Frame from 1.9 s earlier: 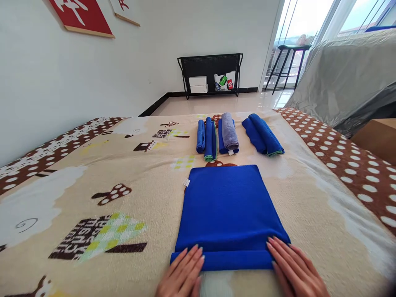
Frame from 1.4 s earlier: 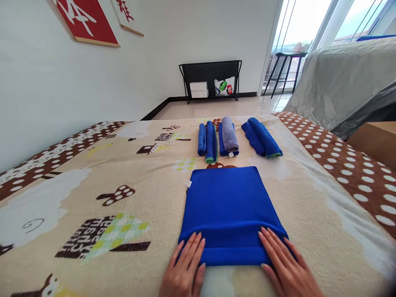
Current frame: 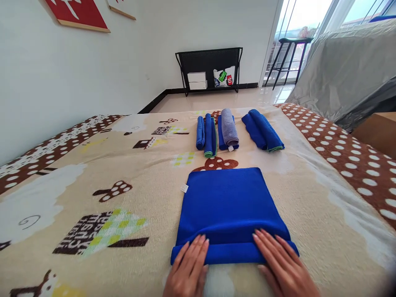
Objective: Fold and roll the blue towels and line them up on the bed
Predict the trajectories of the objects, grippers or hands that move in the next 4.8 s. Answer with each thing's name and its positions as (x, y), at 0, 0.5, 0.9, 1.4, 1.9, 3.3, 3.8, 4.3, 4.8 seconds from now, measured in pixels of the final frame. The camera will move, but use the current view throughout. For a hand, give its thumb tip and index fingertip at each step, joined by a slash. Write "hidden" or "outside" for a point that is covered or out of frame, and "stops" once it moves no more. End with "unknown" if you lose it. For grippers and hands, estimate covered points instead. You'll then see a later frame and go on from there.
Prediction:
blue towel with white tag: (231, 217) (230, 217) (230, 218) (229, 217) (229, 208) (227, 203) stops
left hand: (202, 263)/(210, 244) (199, 257)/(203, 235) (220, 255)/(225, 232) (176, 270)/(192, 255) (209, 238)/(221, 225) (188, 223)/(191, 207) (182, 224)/(183, 205) (201, 217)/(202, 199) (189, 238)/(201, 222)
right hand: (262, 264)/(253, 241) (266, 255)/(263, 229) (242, 255)/(236, 230) (293, 264)/(280, 247) (254, 240)/(241, 224) (266, 222)/(264, 206) (269, 221)/(269, 203) (255, 215)/(251, 198) (277, 233)/(263, 221)

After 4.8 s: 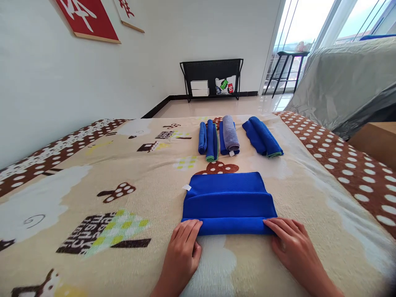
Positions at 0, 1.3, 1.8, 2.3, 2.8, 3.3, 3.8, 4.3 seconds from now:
blue towel with white tag: (228, 205) (227, 219) (227, 218) (225, 216) stops
left hand: (191, 239)/(203, 224) (198, 235)/(200, 218) (191, 229)/(193, 214) (196, 222)/(195, 207) (199, 218)/(196, 203) (204, 216)/(203, 200) (209, 208)/(209, 192) (221, 205)/(223, 191)
right hand: (277, 236)/(263, 224) (264, 233)/(260, 216) (260, 228)/(257, 211) (254, 218)/(253, 204) (253, 215)/(254, 199) (248, 210)/(249, 195) (247, 205)/(245, 190) (237, 203)/(235, 189)

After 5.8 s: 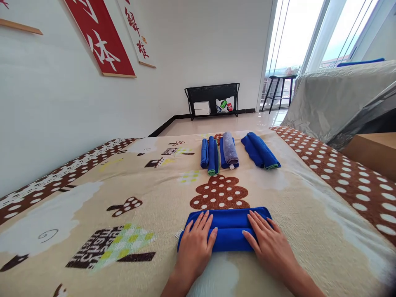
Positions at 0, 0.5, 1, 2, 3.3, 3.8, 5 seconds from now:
blue towel with white tag: (228, 231) (230, 231) (229, 229) (229, 233) (229, 232) (227, 219) (219, 190)
left hand: (217, 231)/(216, 216) (213, 226)/(212, 212) (192, 260)/(201, 239) (205, 246)/(209, 224) (194, 254)/(199, 233) (214, 227)/(222, 212) (213, 226)/(216, 213)
right hand: (244, 234)/(246, 216) (251, 226)/(250, 211) (280, 256)/(263, 234) (257, 245)/(252, 220) (271, 256)/(256, 234) (240, 221)/(232, 211) (214, 167)/(211, 160)

